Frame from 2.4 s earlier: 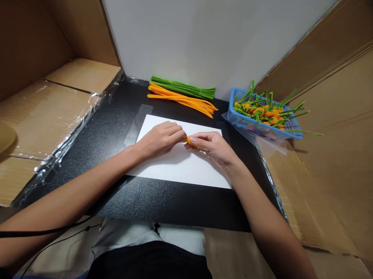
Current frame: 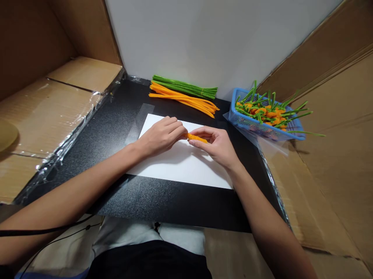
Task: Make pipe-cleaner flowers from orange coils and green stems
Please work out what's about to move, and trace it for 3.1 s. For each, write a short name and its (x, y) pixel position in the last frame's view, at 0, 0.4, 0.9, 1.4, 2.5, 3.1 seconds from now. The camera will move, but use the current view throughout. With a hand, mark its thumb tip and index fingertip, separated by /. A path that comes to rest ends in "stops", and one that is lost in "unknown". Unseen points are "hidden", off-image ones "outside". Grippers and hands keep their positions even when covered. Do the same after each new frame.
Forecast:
twisted orange pipe cleaner: (192, 137) (190, 137) (189, 139) (189, 133) (186, 128) (187, 132)
left hand: (186, 135)/(183, 136) (187, 136)/(182, 138) (185, 136)/(182, 141) (181, 132)/(180, 133) (173, 124)/(171, 127) (174, 128)/(173, 131)
right hand: (188, 142)/(189, 136) (190, 139)/(190, 137) (190, 140)/(190, 138) (196, 139)/(194, 132) (204, 132)/(201, 131) (200, 138)/(198, 133)

